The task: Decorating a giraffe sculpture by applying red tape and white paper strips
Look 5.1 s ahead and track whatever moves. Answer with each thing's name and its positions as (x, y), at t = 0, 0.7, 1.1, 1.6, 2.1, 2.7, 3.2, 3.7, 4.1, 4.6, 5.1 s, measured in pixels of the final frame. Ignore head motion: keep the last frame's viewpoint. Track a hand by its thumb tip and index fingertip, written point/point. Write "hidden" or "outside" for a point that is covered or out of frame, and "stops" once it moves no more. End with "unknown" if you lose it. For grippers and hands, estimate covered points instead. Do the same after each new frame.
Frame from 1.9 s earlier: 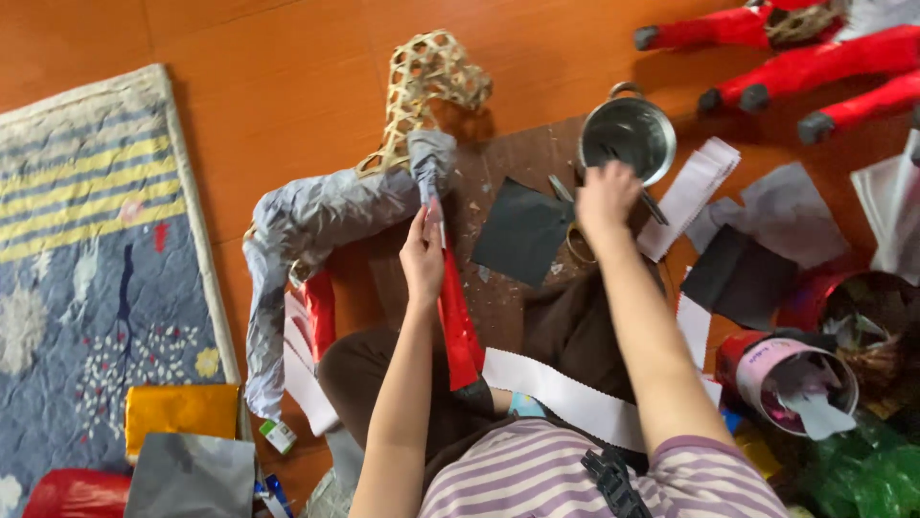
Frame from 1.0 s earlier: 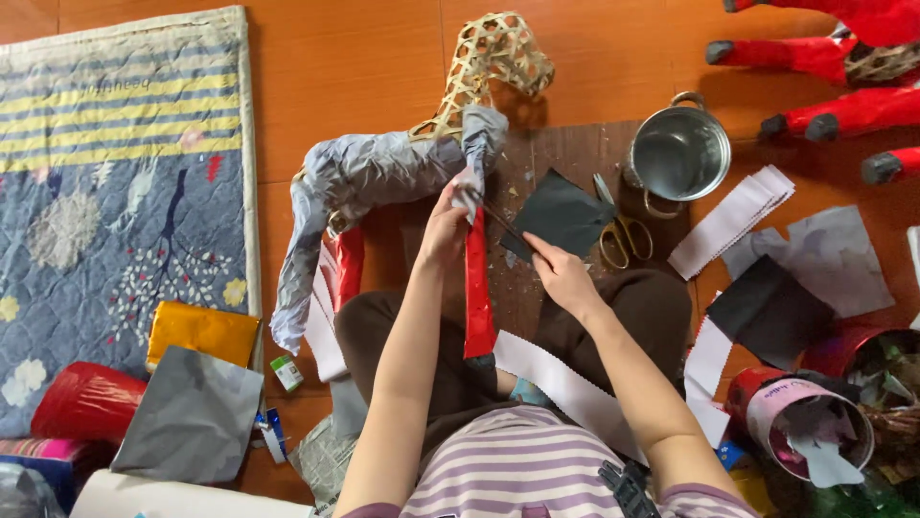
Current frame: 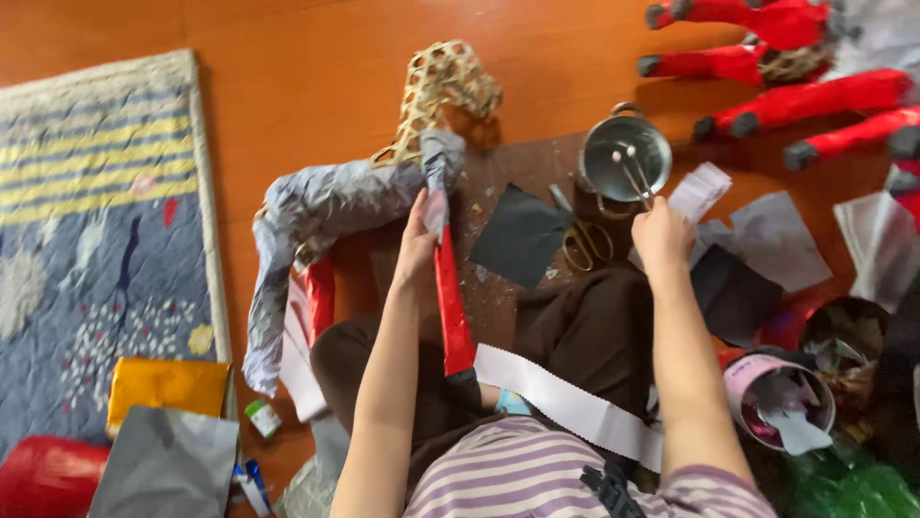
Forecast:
paper-covered bamboo giraffe sculpture: (362, 196) (364, 196) (361, 187) (354, 189) (363, 186) (416, 122) (458, 125) (458, 125) (458, 125) (458, 125) (462, 113)
thin glue sticks: (635, 178) (612, 183) (612, 183) (612, 183) (612, 183) (612, 183) hidden hidden hidden hidden hidden
black paper square: (520, 236) (520, 236) (520, 236) (520, 236) (520, 236) (520, 236) (519, 232) (510, 232) (458, 309) (446, 312) (471, 317)
left hand: (442, 243)/(425, 189) (441, 207)/(449, 194) (455, 222)/(436, 218) (450, 239)/(410, 211) (300, 361)/(307, 340) (327, 263)/(330, 246) (415, 294)/(414, 273) (430, 302)/(430, 289) (453, 299)/(444, 287) (446, 303)/(437, 287) (438, 245)/(429, 235)
right hand: (646, 214)/(649, 206) (446, 231)/(453, 236) (454, 227)/(460, 236) (416, 199)/(424, 211) (442, 185)/(427, 199) (578, 231)/(556, 230) (518, 263)/(525, 250) (508, 269)/(512, 266) (474, 339)/(472, 335) (453, 305)/(454, 255) (442, 281)/(445, 271)

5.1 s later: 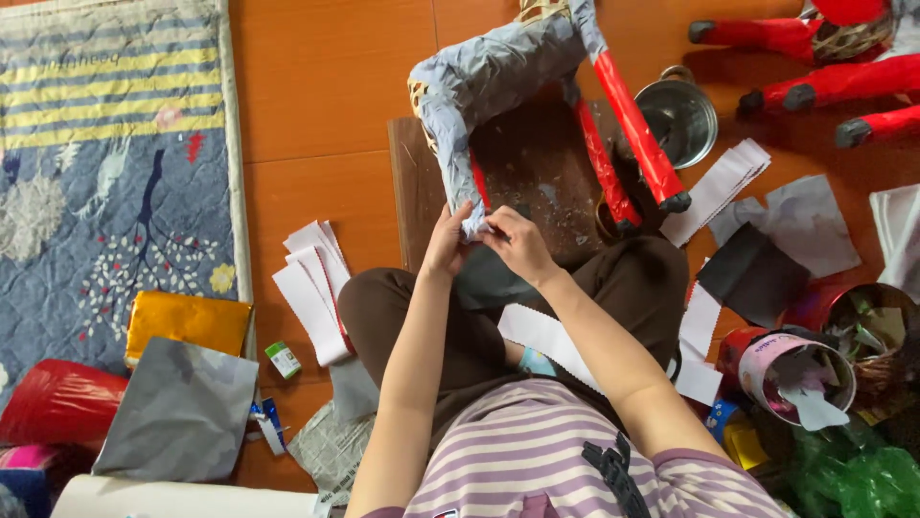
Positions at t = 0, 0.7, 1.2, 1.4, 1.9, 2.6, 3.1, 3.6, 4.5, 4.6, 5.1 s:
paper-covered bamboo giraffe sculpture: (500, 66) (499, 77) (492, 82) (488, 83) (491, 83) (499, 71) stops
black paper square: (492, 279) (492, 279) (492, 279) (492, 279) (510, 250) (547, 244) (499, 271) (481, 254) (431, 235) (436, 231) (442, 228)
left hand: (469, 198)/(458, 190) (457, 197)/(471, 195) (482, 196)/(472, 201) (481, 202)/(471, 208) (462, 200)/(461, 205) (483, 260)/(464, 245) (471, 259)/(472, 256) (443, 249)/(447, 242) (426, 243)/(475, 251) (442, 252)/(466, 243) (474, 225)/(463, 226)
right hand: (474, 233)/(478, 223) (457, 205)/(470, 177) (468, 194)/(465, 187) (514, 186)/(500, 194) (512, 243)/(514, 234) (558, 218)/(565, 206) (503, 257)/(504, 242) (501, 243)/(502, 234) (480, 245)/(481, 244) (472, 230)/(479, 227) (468, 204)/(478, 197)

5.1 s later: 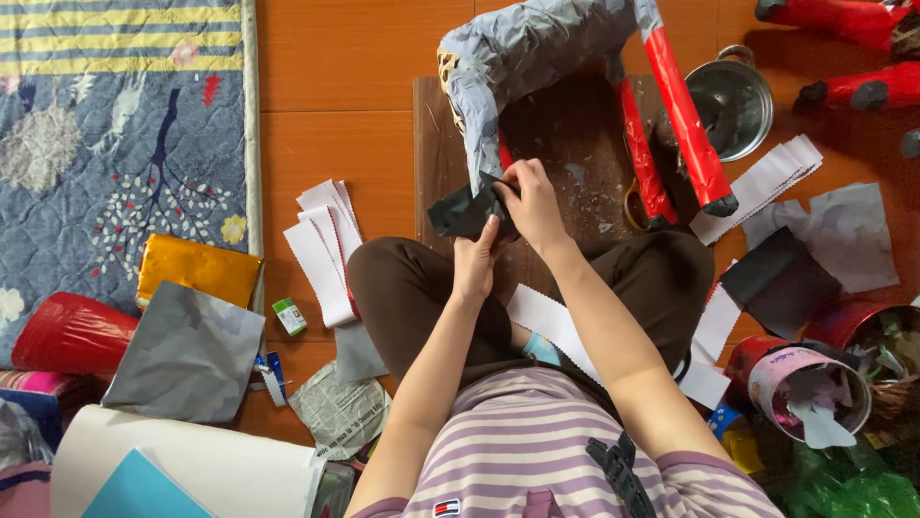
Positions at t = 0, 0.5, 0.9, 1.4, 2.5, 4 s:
black paper square: (467, 213) (489, 208) (496, 219) (514, 218) (494, 224) (502, 244)
left hand: (500, 209)/(486, 206) (499, 184)/(447, 175) (509, 180)/(475, 162) (512, 191)/(485, 172) (511, 194)/(492, 182) (502, 196)/(494, 196)
right hand: (495, 185)/(507, 178) (490, 177)/(498, 166) (492, 182)/(492, 171) (551, 216)/(522, 236) (503, 196)/(488, 190) (487, 244)/(487, 206)

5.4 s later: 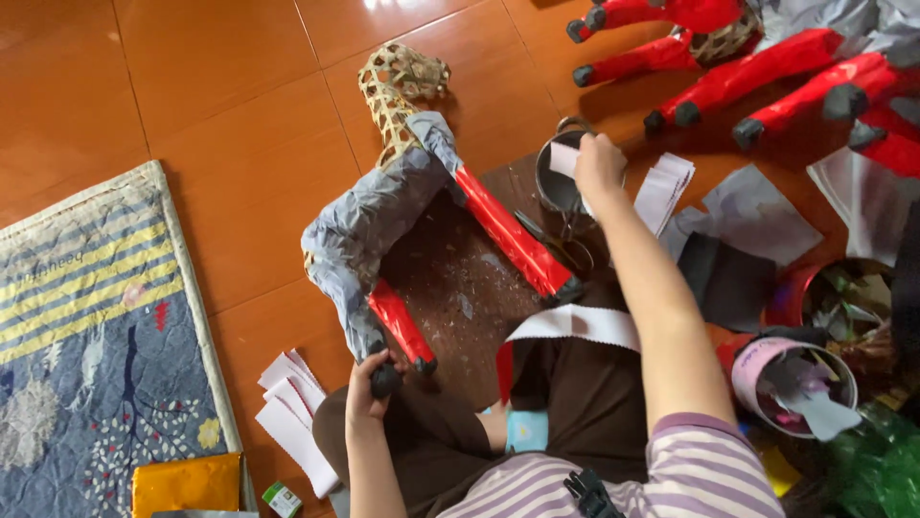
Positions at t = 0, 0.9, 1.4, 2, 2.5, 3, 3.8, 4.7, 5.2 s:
paper-covered bamboo giraffe sculpture: (385, 204) (365, 224) (363, 228) (357, 234) (359, 232) (359, 232) (356, 230) (360, 238) (361, 243)
black paper square: (384, 378) (395, 379) (394, 375) (385, 391) (401, 386) (401, 386) (408, 380) hidden hidden
red paper strip with white back: (566, 161) (581, 209) (526, 339) (503, 342) (513, 340) (498, 300) (507, 317) (481, 377) (420, 347)
left hand: (388, 352)/(392, 356) (399, 347)/(389, 340) (364, 340)/(368, 333) (341, 339)/(374, 343) (371, 367)/(374, 371) (363, 376)/(366, 385) (381, 360)/(368, 354) (362, 369)/(377, 356) (352, 391)/(372, 362)
right hand: (581, 156)/(584, 150) (548, 199)/(534, 173) (379, 364)/(356, 355) (369, 389)/(347, 387) (417, 387)/(400, 390) (420, 354)/(438, 341) (409, 358)/(431, 367) (368, 355)/(398, 365) (380, 364)/(389, 353)

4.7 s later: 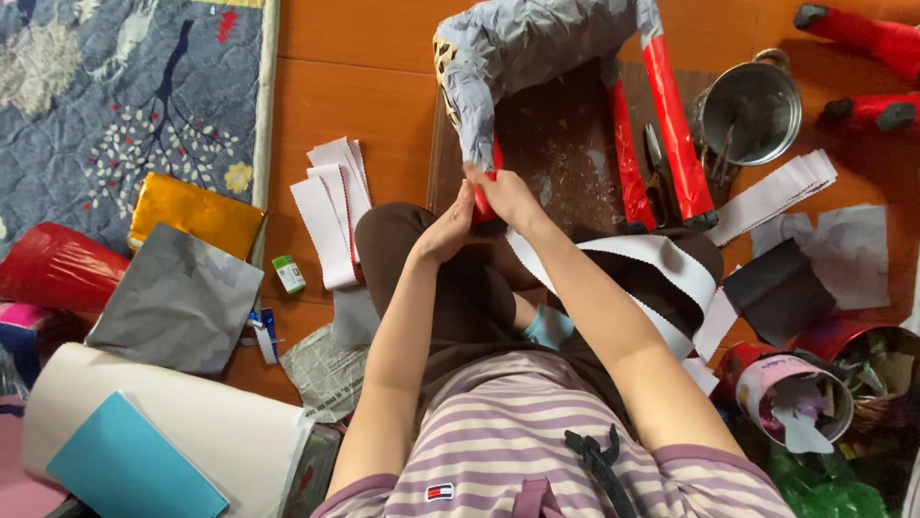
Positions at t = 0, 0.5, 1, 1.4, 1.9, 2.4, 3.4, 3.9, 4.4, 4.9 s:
paper-covered bamboo giraffe sculpture: (539, 35) (548, 36) (537, 37) (548, 37) (524, 43) (545, 39) (527, 35) (518, 43) stops
red paper strip with white back: (529, 256) (493, 197) (423, 185) (446, 28) (527, 150) (528, 161) (523, 111) (478, 171) (437, 160) (410, 146)
left hand: (474, 176)/(471, 178) (481, 184)/(482, 176) (411, 175)/(355, 147) (506, 88)/(512, 77) (503, 163)/(474, 154) (512, 188)/(479, 168) (530, 154)/(503, 102) (495, 172)/(451, 146) (495, 168)/(461, 143) (402, 140)/(337, 123)
right hand: (464, 172)/(477, 200) (468, 188)/(479, 183) (463, 185)/(473, 167) (461, 202)/(478, 158) (497, 154)/(500, 163) (498, 158)/(493, 157) (482, 158)/(492, 154) (530, 173)/(532, 175) (446, 138)/(458, 153) (448, 126)/(448, 149)

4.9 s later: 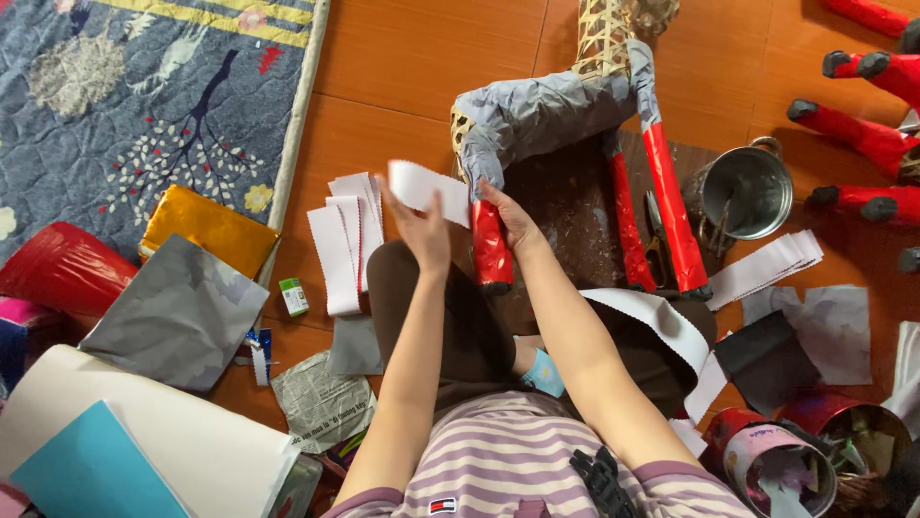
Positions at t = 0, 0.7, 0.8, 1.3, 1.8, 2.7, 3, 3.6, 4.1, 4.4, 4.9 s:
paper-covered bamboo giraffe sculpture: (549, 112) (542, 109) (542, 113) (541, 112) (545, 115) (562, 114) (568, 121) (592, 59) (420, 4) (399, 67) (400, 68)
black paper square: (496, 289) (489, 286) (491, 290) (497, 292) (496, 299) (492, 298) (498, 297) (452, 298) (394, 300) (381, 303) (376, 307)
red paper strip with white back: (438, 194) (518, 182) (522, 185) (488, 211) (492, 260) (491, 240) (496, 243) (481, 187) (377, 208) (371, 221) (372, 241)
left hand: (433, 189)/(375, 168) (498, 192)/(454, 173) (511, 199)/(480, 181) (515, 215)/(475, 179) (491, 164)/(454, 141) (479, 158)/(472, 140) (485, 144)/(468, 144) (471, 192)/(480, 187) (395, 248)/(350, 193) (393, 256)/(362, 214) (381, 155)/(298, 105)
right hand: (475, 179)/(471, 199) (513, 184)/(513, 191) (512, 186)/(513, 198) (473, 159)/(476, 180) (484, 175)/(485, 182) (485, 169)/(480, 179) (497, 177)/(490, 186) (512, 184)/(513, 147) (526, 282)/(509, 205) (482, 271)/(477, 219) (475, 270)/(483, 211)

